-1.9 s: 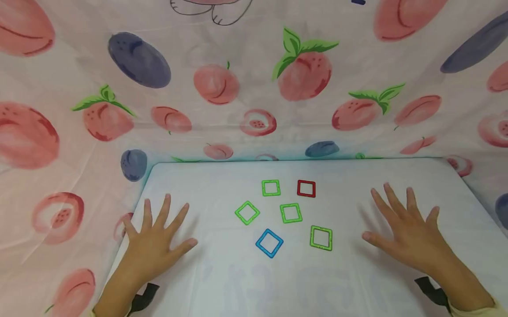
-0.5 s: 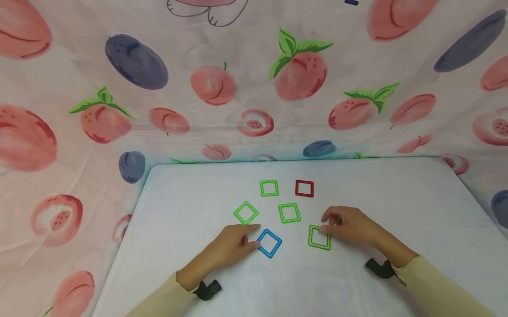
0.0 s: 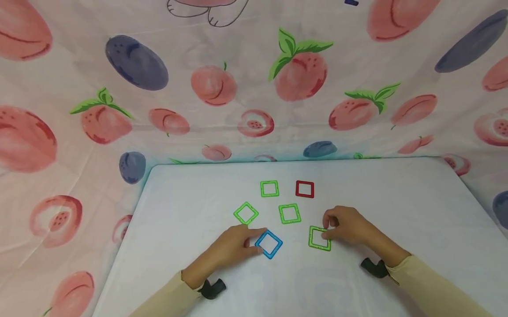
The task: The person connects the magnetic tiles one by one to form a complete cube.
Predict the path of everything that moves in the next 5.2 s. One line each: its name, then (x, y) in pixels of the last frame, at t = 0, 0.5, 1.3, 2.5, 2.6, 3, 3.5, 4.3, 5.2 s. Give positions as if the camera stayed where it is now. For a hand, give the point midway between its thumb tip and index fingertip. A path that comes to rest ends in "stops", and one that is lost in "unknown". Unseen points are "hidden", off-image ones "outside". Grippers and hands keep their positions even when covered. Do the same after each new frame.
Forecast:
blue square magnetic tile: (268, 244) (276, 246) (276, 247) (275, 247) (275, 247) (275, 246) (276, 246) (283, 254) (281, 244)
green square magnetic tile with red back: (320, 239) (320, 236) (320, 230) (288, 239) (287, 240) (285, 238) (286, 236) (282, 240) (273, 236)
left hand: (266, 240) (278, 239) (277, 241) (276, 243) (276, 243) (276, 241) (276, 241) (274, 237) (272, 246)
right hand: (324, 232) (327, 230) (326, 229) (290, 244) (289, 244) (288, 243) (290, 241) (288, 237) (294, 224)

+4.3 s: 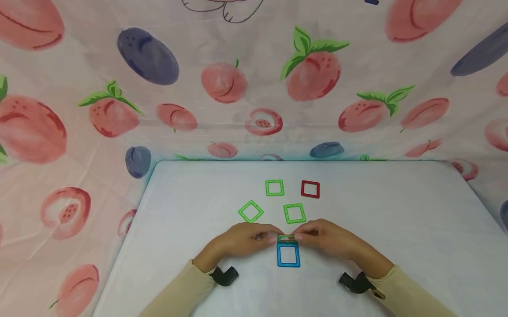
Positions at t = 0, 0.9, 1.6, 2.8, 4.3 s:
blue square magnetic tile: (288, 254) (287, 244) (287, 244) (286, 245) (285, 239)
green square magnetic tile with red back: (287, 240) (278, 236) (279, 236) (279, 233) (275, 240)
green square magnetic tile: (294, 213) (295, 214) (304, 221) (289, 229) (281, 224)
left hand: (280, 236) (277, 246) (277, 245) (276, 245) (278, 224)
right hand: (293, 238) (300, 224) (308, 231) (295, 227) (288, 215)

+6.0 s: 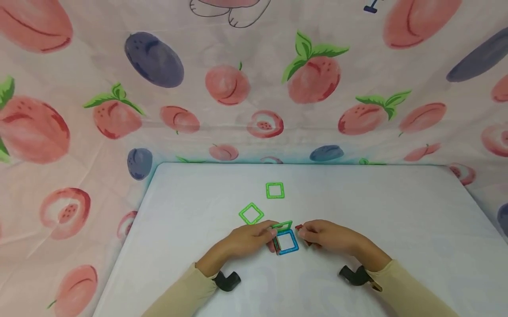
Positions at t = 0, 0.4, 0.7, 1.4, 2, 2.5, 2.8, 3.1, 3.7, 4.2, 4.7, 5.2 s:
green square magnetic tile with red back: (275, 242) (277, 242) (278, 241) (277, 242) (277, 242) (277, 243) (277, 243) (277, 243) (277, 244) (277, 245) (279, 248) (285, 251)
red square magnetic tile: (302, 234) (300, 233) (298, 232) (298, 232) (296, 231) (296, 230) (296, 231) (295, 230) (295, 230) (294, 231) (292, 230) (290, 228)
green square magnetic tile: (275, 190) (275, 190) (275, 190) (275, 190) (275, 190) (275, 190) (275, 190) (275, 190) (275, 190) (299, 200) (311, 221) (308, 239)
left hand: (281, 228) (281, 229) (281, 228) (279, 232) (277, 233) (277, 232) (275, 232) (276, 232) (277, 227) (274, 231) (275, 236) (278, 239)
right hand: (303, 237) (300, 231) (297, 230) (297, 229) (295, 229) (295, 227) (294, 227) (294, 227) (285, 196) (304, 210) (314, 230) (308, 240)

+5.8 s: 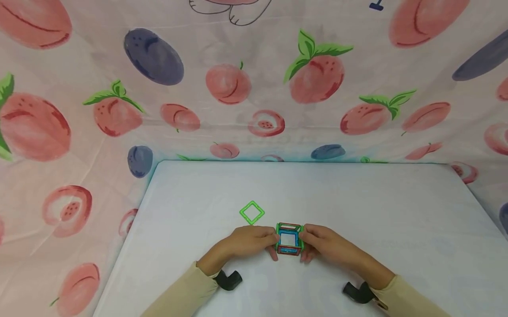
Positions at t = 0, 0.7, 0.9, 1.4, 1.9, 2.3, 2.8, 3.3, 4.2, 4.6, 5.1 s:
green square magnetic tile: (252, 212) (252, 212) (252, 212) (252, 212) (252, 212) (252, 212) (268, 212) (298, 210) (287, 236) stops
left hand: (280, 241) (283, 231) (282, 229) (284, 229) (285, 230) (282, 232) (280, 229) (282, 229) (283, 238) (284, 233) (286, 234)
right hand: (300, 239) (300, 237) (300, 237) (294, 227) (293, 225) (271, 206) (276, 217) (305, 218) (293, 247) (299, 232) (294, 233)

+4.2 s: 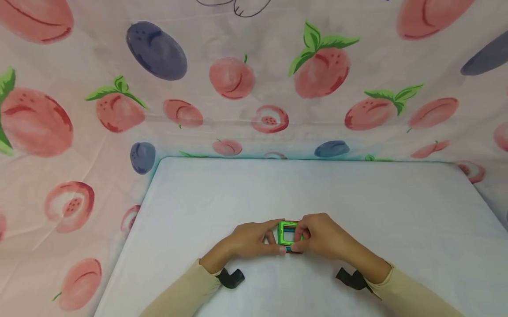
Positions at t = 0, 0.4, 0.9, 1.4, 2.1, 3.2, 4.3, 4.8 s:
right hand: (297, 244) (302, 229) (298, 230) (296, 222) (297, 224) (297, 220) (293, 226) (301, 226)

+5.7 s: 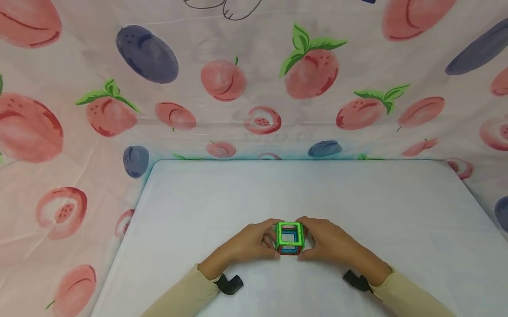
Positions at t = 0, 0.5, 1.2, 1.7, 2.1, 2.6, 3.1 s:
right hand: (296, 242) (298, 240) (295, 247) (294, 247) (293, 243) (290, 222) (292, 224)

